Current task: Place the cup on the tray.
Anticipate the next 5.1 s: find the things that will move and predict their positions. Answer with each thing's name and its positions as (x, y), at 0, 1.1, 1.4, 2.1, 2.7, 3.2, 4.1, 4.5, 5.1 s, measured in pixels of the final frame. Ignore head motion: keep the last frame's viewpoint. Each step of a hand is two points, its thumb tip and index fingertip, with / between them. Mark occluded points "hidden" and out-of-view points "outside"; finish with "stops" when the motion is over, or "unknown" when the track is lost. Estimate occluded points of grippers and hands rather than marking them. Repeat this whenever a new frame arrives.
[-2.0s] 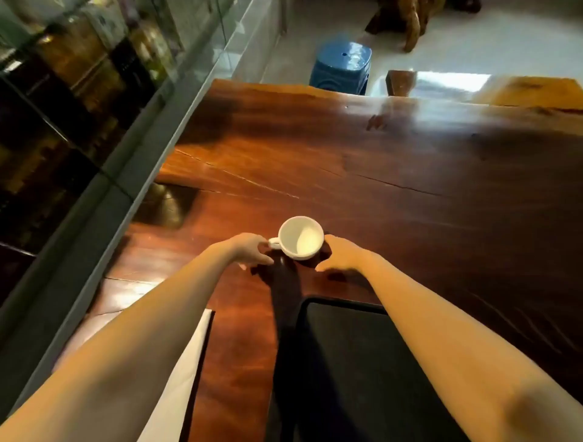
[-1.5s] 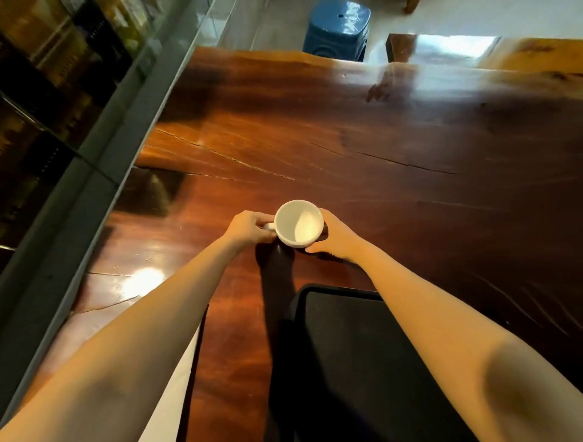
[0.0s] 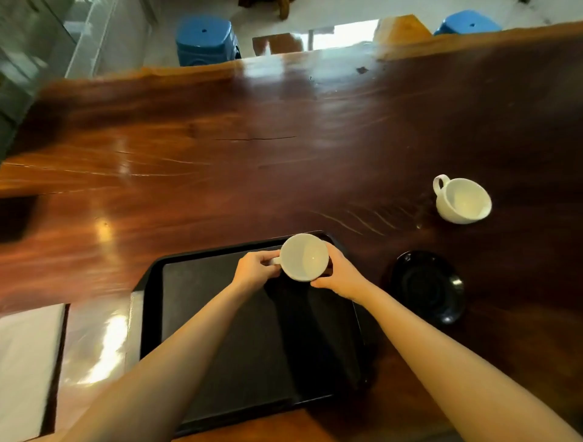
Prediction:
large white cup: (463, 200) (463, 200) (463, 200) (460, 198) (434, 161) (293, 154) (198, 276) stops
left hand: (280, 270)/(284, 253) (394, 205)/(391, 205) (424, 207)/(416, 209) (429, 182)/(438, 174) (399, 151)/(403, 142) (251, 149)/(249, 133) (171, 283)/(166, 269) (171, 287)/(163, 274) (145, 286)/(151, 268)
right hand: (312, 284)/(313, 244) (463, 247)/(447, 232) (483, 250)/(477, 236) (464, 224)/(464, 200) (444, 189)/(446, 156) (312, 192)/(308, 142) (225, 297)/(210, 258) (227, 297)/(211, 256) (229, 302)/(234, 264)

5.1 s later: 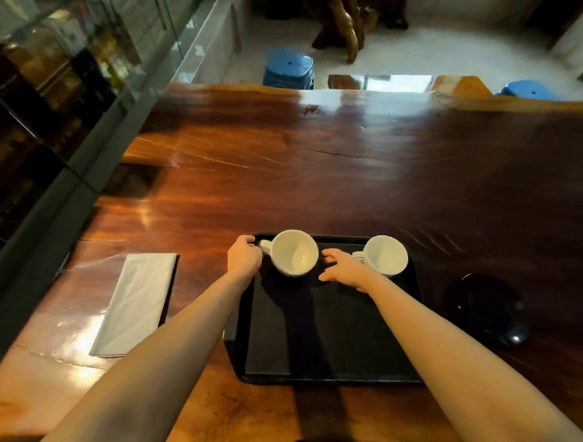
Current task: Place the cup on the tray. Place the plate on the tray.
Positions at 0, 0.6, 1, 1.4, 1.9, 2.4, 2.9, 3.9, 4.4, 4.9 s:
glossy black plate: (489, 310) (489, 310) (489, 310) (489, 310) (491, 309) (500, 286) (445, 266) (294, 327) (290, 326) (291, 330)
left hand: (252, 251)/(253, 239) (389, 225)/(390, 225) (488, 262)/(477, 267) (486, 280)/(468, 283) (468, 305)/(458, 288) (469, 287)/(460, 266) (407, 276)/(404, 251) (262, 338)/(257, 314) (256, 335)/(260, 317) (252, 305)/(252, 301)
right hand: (319, 279)/(322, 251) (438, 262)/(431, 245) (554, 297)/(540, 283) (555, 310)/(544, 295) (530, 324)/(514, 303) (546, 299)/(526, 275) (491, 269)/(473, 245) (331, 321)/(320, 301) (327, 322)/(319, 308) (327, 310)/(321, 298)

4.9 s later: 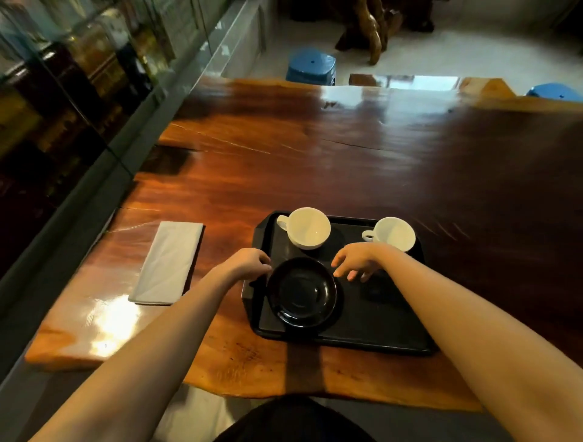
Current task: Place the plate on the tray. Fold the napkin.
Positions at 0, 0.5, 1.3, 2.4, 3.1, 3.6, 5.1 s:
left hand: (270, 267)/(270, 265) (205, 275)/(203, 279) (155, 279)/(146, 277) (141, 280)/(142, 279) (164, 279)/(150, 270) (165, 280)/(158, 264) (153, 255)/(156, 249)
right hand: (337, 276)/(331, 268) (270, 249)/(274, 251) (156, 270)/(147, 255) (185, 226)/(190, 226) (185, 224)/(187, 226) (184, 231)/(183, 227) (183, 260)/(186, 255)

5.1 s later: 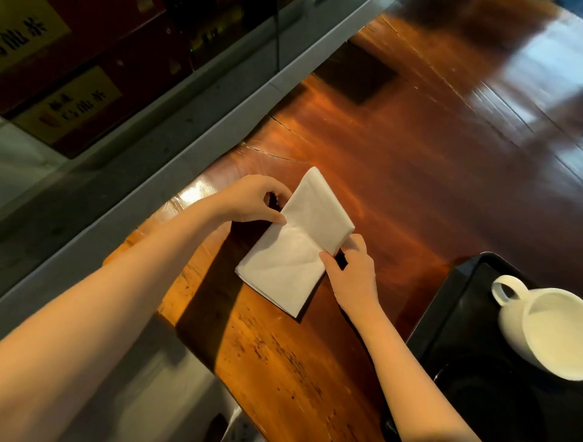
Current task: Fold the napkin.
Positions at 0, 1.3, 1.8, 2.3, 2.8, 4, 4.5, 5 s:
white napkin: (296, 242) (291, 263) (289, 271) (286, 271) (286, 268) (288, 270) (298, 274) (287, 268)
left hand: (289, 215)/(294, 206) (274, 229)/(276, 226) (267, 228)/(273, 230) (239, 237)/(252, 232) (252, 292)/(250, 272) (239, 281)/(250, 275) (279, 260)/(278, 228) (275, 259)/(278, 226)
right hand: (323, 247)/(326, 238) (329, 251)/(324, 249) (336, 253)/(323, 247) (318, 270)/(322, 244) (293, 309)/(287, 280) (296, 311)/(291, 290) (327, 274)/(333, 244) (277, 279)/(304, 240)

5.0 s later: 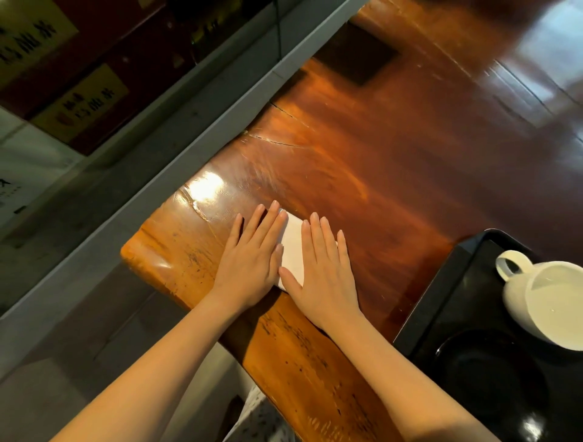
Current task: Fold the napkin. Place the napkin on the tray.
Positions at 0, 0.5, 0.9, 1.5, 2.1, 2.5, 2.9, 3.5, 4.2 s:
white napkin: (292, 251) (292, 249) (299, 256) (328, 249) (322, 243) (312, 235) (341, 236) (579, 437) outside
left hand: (280, 242)/(282, 211) (286, 234)/(260, 223) (295, 246)/(282, 241) (317, 219)/(318, 219) (276, 207)/(296, 221) (281, 198)/(287, 212) (314, 195)/(315, 206) outside/(558, 383) outside
right hand: (282, 261)/(308, 224) (285, 274)/(314, 232) (308, 252)/(318, 218) (335, 200)/(344, 221) (337, 187)/(340, 215) (338, 199)/(334, 216) (381, 205)/(364, 225) outside outside

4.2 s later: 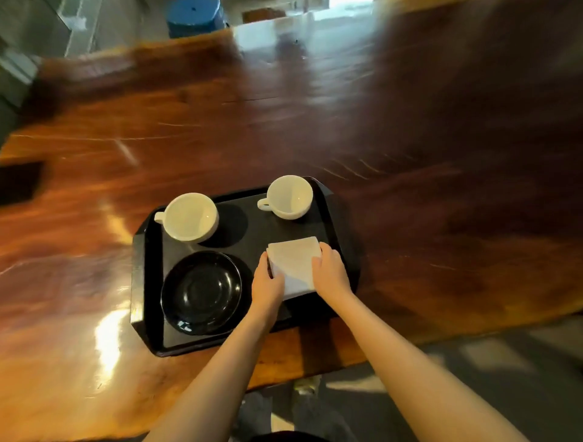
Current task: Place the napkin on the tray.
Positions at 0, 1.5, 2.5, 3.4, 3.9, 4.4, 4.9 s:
left hand: (283, 270)/(268, 249) (254, 226)/(245, 204) (285, 271)/(262, 249) (170, 235)/(166, 218) (168, 245)/(151, 220) (161, 296)/(167, 269) (167, 289)/(170, 267)
right hand: (318, 252)/(319, 243) (284, 217)/(301, 186) (292, 275)/(310, 234) (197, 247)/(217, 213) (209, 240)/(226, 212) (241, 263)/(242, 259) (238, 261)/(243, 248)

